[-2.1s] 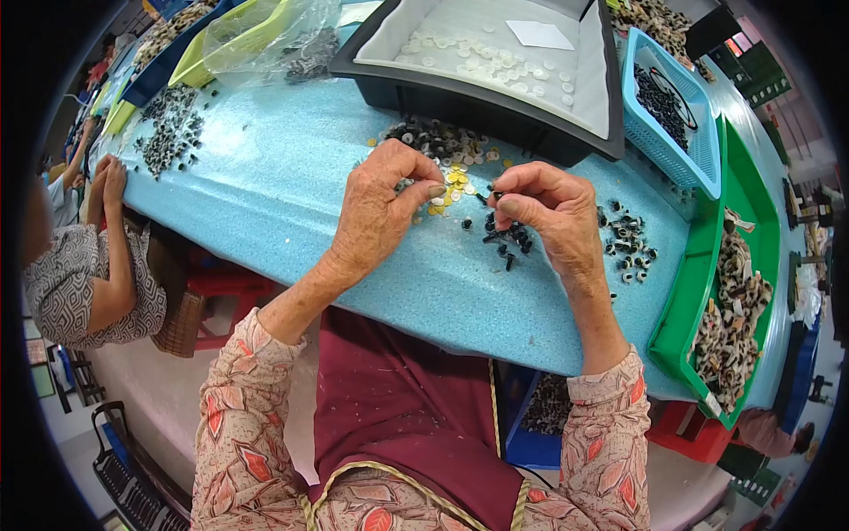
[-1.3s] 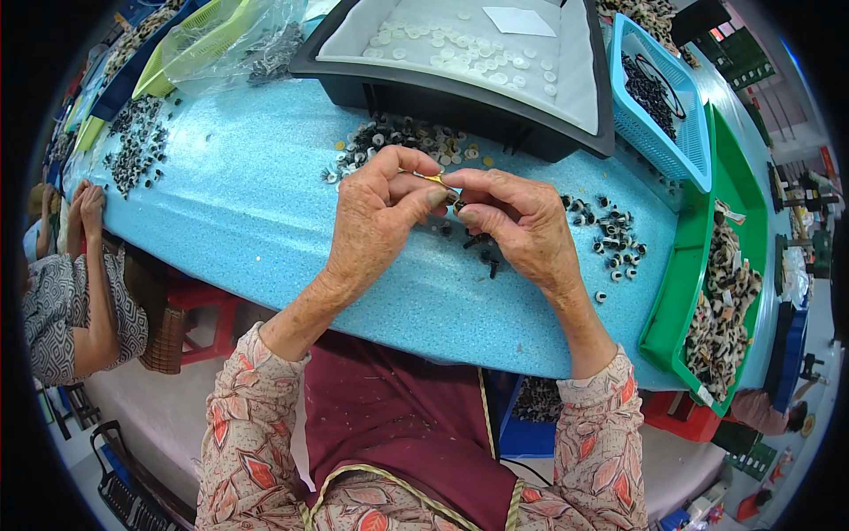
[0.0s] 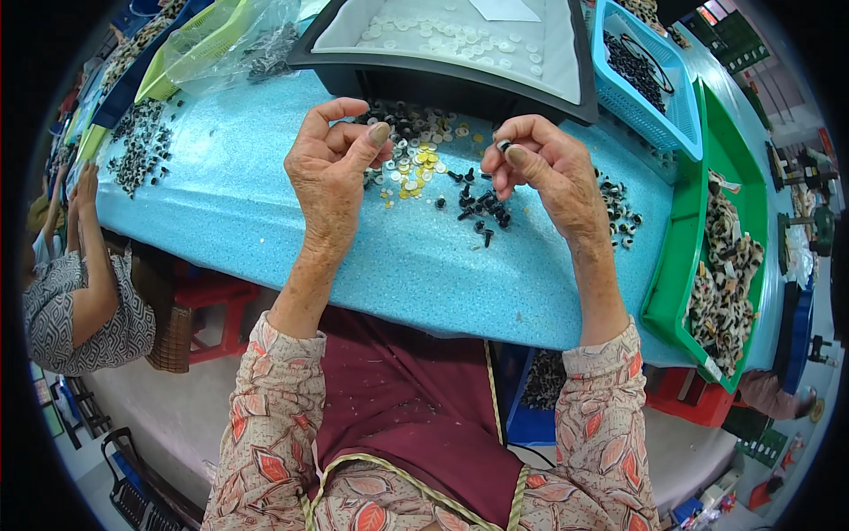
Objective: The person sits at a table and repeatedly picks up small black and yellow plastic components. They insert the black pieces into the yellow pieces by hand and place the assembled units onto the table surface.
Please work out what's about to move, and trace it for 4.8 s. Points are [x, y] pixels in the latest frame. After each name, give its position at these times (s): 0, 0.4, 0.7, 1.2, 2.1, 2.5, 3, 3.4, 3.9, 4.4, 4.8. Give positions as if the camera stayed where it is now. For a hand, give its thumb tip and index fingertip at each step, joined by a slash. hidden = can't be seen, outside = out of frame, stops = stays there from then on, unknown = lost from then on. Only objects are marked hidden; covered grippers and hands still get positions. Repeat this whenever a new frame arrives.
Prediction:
black plastic peg: [504, 146] [507, 140] [550, 196] [550, 196] hidden hidden hidden hidden hidden hidden hidden
black plastic peg: [487, 238] [487, 238] [487, 238] [478, 224] [448, 195] [397, 213] hidden hidden hidden hidden hidden
black plastic peg: hidden hidden hidden hidden hidden hidden hidden hidden hidden [484, 234] [454, 183]
left hand: [383, 124]/[365, 106] [401, 132]/[382, 112] [398, 133]/[385, 116] [405, 135]/[391, 120] [407, 144]/[396, 135] [333, 201]/[325, 200] [327, 198]/[319, 197] [321, 193]/[318, 186] [356, 196]/[354, 181] [358, 198]/[352, 184] [390, 176]/[395, 164]
right hand: [507, 146]/[496, 141] [514, 144]/[504, 144] [562, 215]/[563, 208] [485, 229]/[492, 217] [458, 203]/[462, 189] [416, 213]/[412, 207] outside [493, 211]/[479, 199] [524, 232]/[516, 223] [493, 232]/[492, 219] [459, 193]/[452, 175]

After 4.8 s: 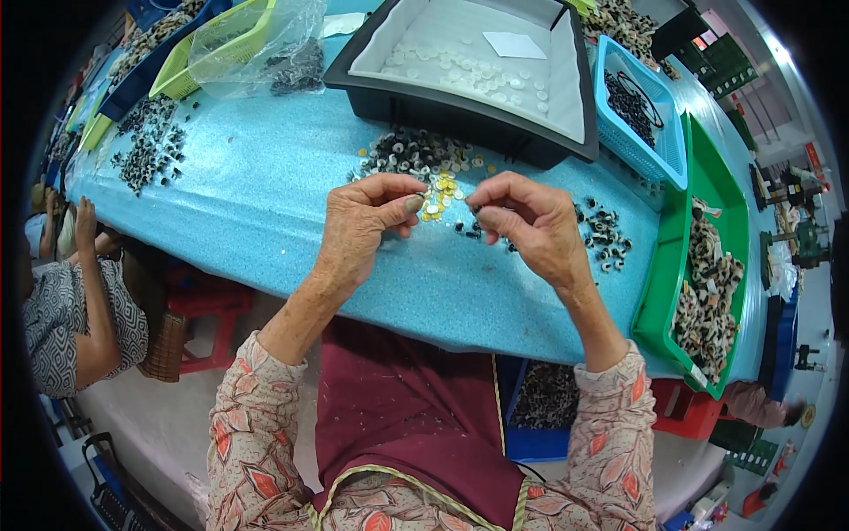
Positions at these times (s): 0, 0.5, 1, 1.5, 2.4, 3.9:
black plastic peg: [475, 210] [462, 183] [484, 175] [477, 181] [469, 185] [457, 188]
left hand: [416, 200]/[420, 189] [410, 180]/[410, 169] [407, 205]/[411, 194] [418, 190]/[419, 184] [419, 188]/[424, 179] [437, 186]/[440, 184]
right hand: [480, 219]/[474, 203] [469, 185]/[465, 176] [489, 177]/[486, 172] [482, 185]/[482, 179] [476, 189]/[474, 184] [461, 192]/[462, 184]

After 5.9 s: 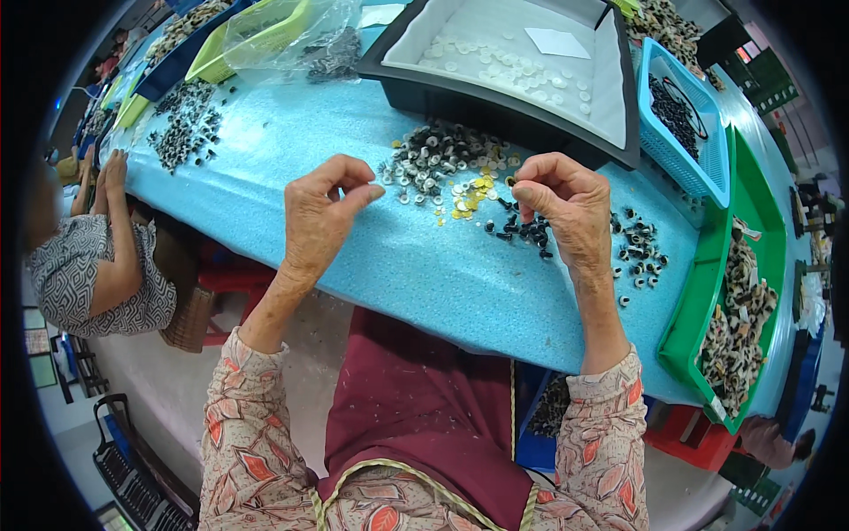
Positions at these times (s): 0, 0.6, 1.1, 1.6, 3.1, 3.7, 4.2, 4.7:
black plastic peg: [511, 182] [503, 190] [494, 200] [477, 212] [473, 203] [481, 189] [472, 196] [479, 198]
small white plastic cap: hidden hidden [470, 210] [474, 211] [470, 200] [482, 184] [471, 194] [479, 195]
left hand: [379, 190]/[371, 176] [415, 205]/[422, 193] [464, 211]/[467, 200] [465, 212]/[463, 184] [464, 199]/[457, 184] [470, 209]/[470, 178] [464, 201]/[456, 195] [468, 203]/[469, 201]
right hand: [512, 186]/[516, 182] [509, 190]/[511, 187] [496, 200]/[498, 192] [484, 213]/[484, 199] [481, 202]/[472, 189] [489, 184]/[480, 180] [475, 196]/[471, 189] [476, 200]/[483, 190]

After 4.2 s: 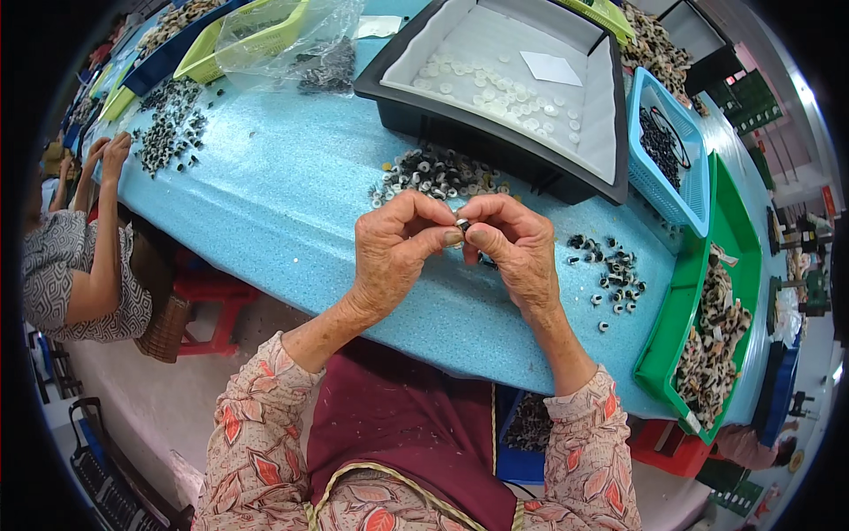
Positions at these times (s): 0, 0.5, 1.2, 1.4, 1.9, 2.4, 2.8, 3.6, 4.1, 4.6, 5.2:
black plastic peg: [463, 226] [470, 228] [495, 209] [495, 208] [497, 204] [468, 227] [464, 224] [472, 226] [485, 221] [473, 232] [474, 229]
small white plastic cap: [462, 223] [470, 225] [496, 208] [496, 206] [500, 204] [478, 214] [460, 223] [465, 227] [451, 216] hidden hidden
left hand: [454, 230]/[446, 223] [459, 233]/[459, 231] [450, 218]/[447, 215] [453, 223]/[450, 219] [455, 224]/[450, 216] [466, 236]/[465, 215] [460, 232]/[462, 212] [460, 231]/[457, 216] [451, 221]/[452, 199] [463, 238]/[464, 228] [461, 236]/[456, 228]
right hand: [467, 226]/[461, 218] [467, 230]/[474, 219] [511, 198]/[493, 201] [509, 196]/[494, 200] [518, 195]/[484, 188] [473, 223]/[471, 177] [472, 223]/[470, 191] [485, 223]/[482, 206] [495, 221]/[493, 198] [476, 232]/[477, 209] [481, 227]/[480, 201]

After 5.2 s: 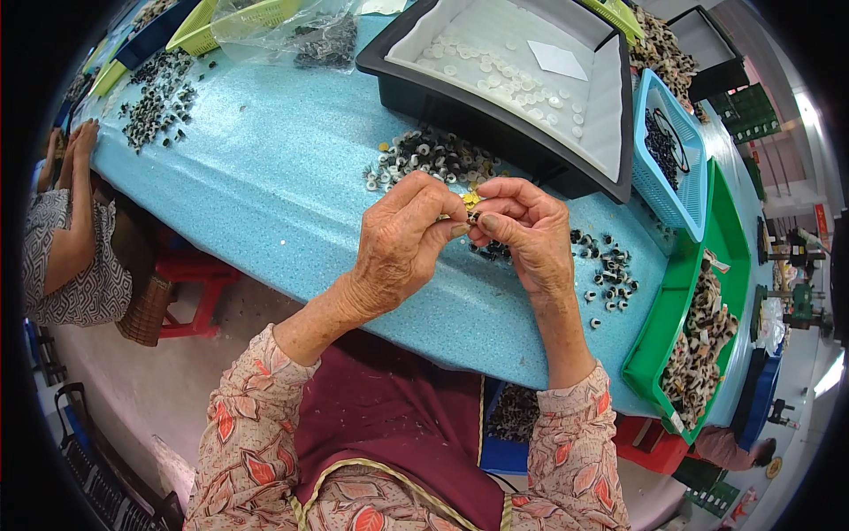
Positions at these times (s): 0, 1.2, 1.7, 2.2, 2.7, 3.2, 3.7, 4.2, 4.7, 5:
black plastic peg: [474, 218] [506, 201] [497, 220] [472, 222] hidden hidden hidden hidden hidden hidden
left hand: [460, 224]/[456, 215] [414, 212]/[417, 198] [439, 204]/[439, 198] [465, 214]/[460, 213] [448, 200]/[442, 175] [422, 195]/[418, 171] [427, 197]/[428, 175] [434, 190]/[433, 175] [437, 191]/[434, 176] [422, 193]/[422, 187]
right hand: [482, 216]/[481, 189] [512, 205]/[512, 197] [497, 223]/[501, 206] [474, 232]/[479, 206] [471, 234]/[469, 210] [486, 199]/[485, 199] [432, 226]/[436, 220] [583, 303]/[588, 294] [515, 265]/[530, 264] [530, 273]/[533, 267]

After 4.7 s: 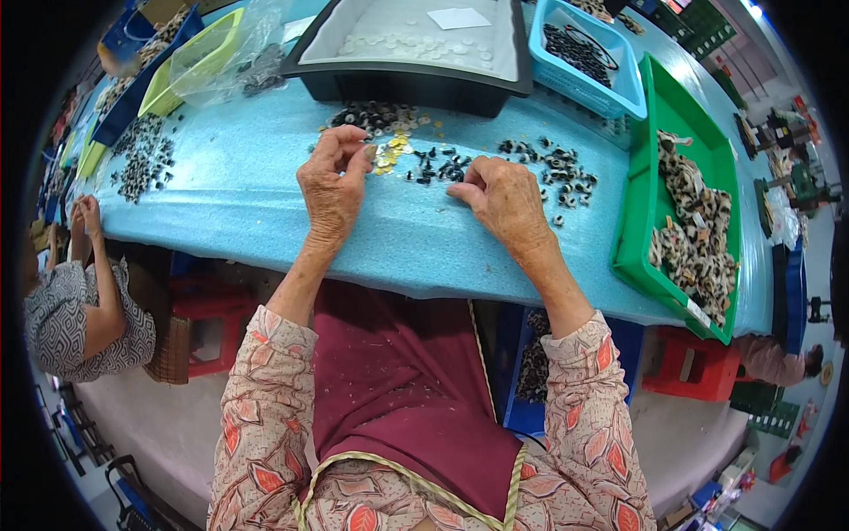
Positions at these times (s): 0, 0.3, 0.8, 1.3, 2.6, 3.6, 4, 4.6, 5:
black plastic peg: hidden [469, 186] [411, 121] [419, 137] [431, 123] [413, 146] [414, 146] [416, 141] [418, 134]
left hand: [369, 147]/[363, 136] [357, 152]/[354, 147] [380, 171]/[379, 159] [369, 153]/[371, 157] [382, 171]/[381, 160] [403, 141]/[406, 146] [404, 140]/[407, 142] [404, 137]/[411, 138] [401, 138]/[413, 131]
right hand: [460, 189]/[474, 185] [474, 191]/[475, 185] [419, 125]/[415, 122] [424, 135]/[421, 133] [437, 125]/[434, 122] [420, 142]/[414, 137] [420, 143]/[415, 140] [421, 137]/[419, 135] [423, 134]/[424, 129]

